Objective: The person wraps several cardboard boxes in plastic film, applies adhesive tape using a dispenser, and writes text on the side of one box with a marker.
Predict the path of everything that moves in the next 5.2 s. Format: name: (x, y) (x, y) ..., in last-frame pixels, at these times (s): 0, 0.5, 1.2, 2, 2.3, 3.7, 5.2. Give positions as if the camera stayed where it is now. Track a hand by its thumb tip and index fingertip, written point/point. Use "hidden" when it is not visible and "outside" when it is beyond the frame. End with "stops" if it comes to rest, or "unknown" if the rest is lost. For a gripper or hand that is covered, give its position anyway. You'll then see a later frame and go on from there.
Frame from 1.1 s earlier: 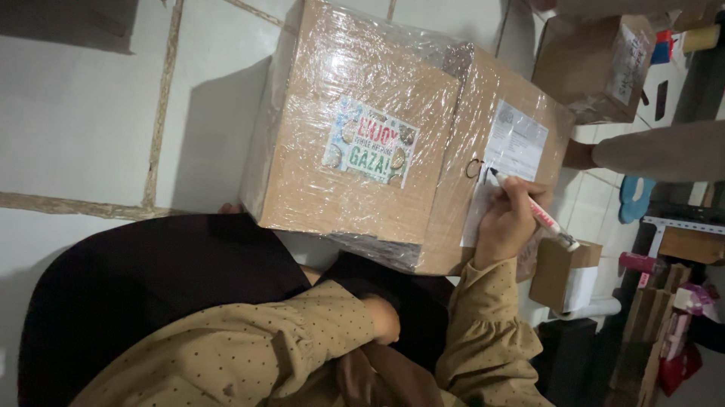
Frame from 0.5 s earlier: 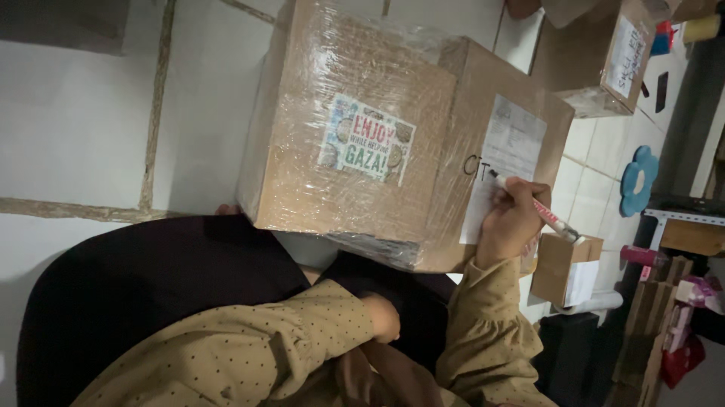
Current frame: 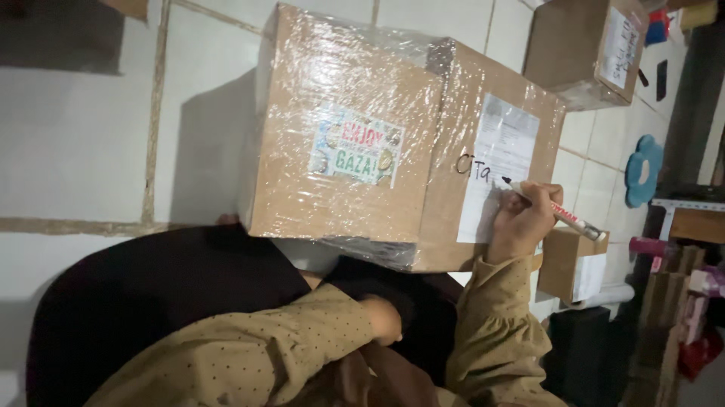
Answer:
white marker with red lettering: (555, 209) (549, 207) (558, 208) (557, 206) (551, 202) (530, 238) (535, 229)
left hand: (390, 338)/(391, 334) (388, 339)/(389, 336) (398, 337)/(375, 329) (405, 342)/(381, 336) (403, 341)/(381, 335) (402, 333)/(384, 322) (400, 326)/(379, 317)
right hand: (527, 184)/(533, 195) (522, 182)/(529, 192) (528, 184)/(536, 192) (534, 181)/(540, 188) (534, 177)/(538, 185) (492, 212)/(490, 214) (505, 208)/(506, 211)

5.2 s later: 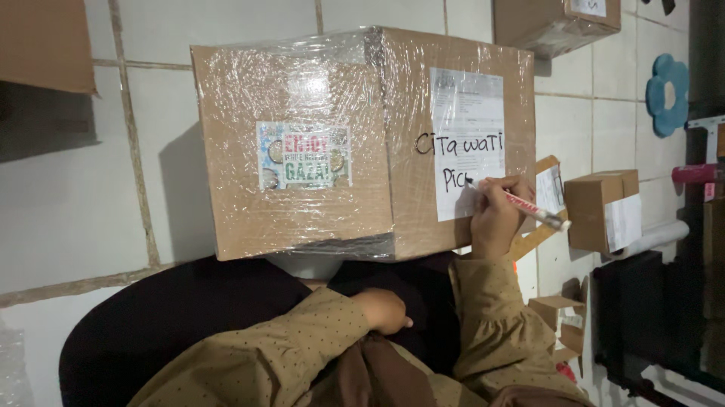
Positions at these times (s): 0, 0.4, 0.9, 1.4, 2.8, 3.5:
white marker with red lettering: (519, 203) (519, 212) (532, 206) (527, 208) outside outside
left hand: (411, 326)/(391, 320) (408, 327)/(387, 321) (402, 327)/(382, 322) (403, 328)/(380, 326) outside outside
right hand: (485, 187)/(486, 191) (486, 195)/(482, 194) (504, 187)/(510, 189) (506, 190)/(509, 196) outside outside

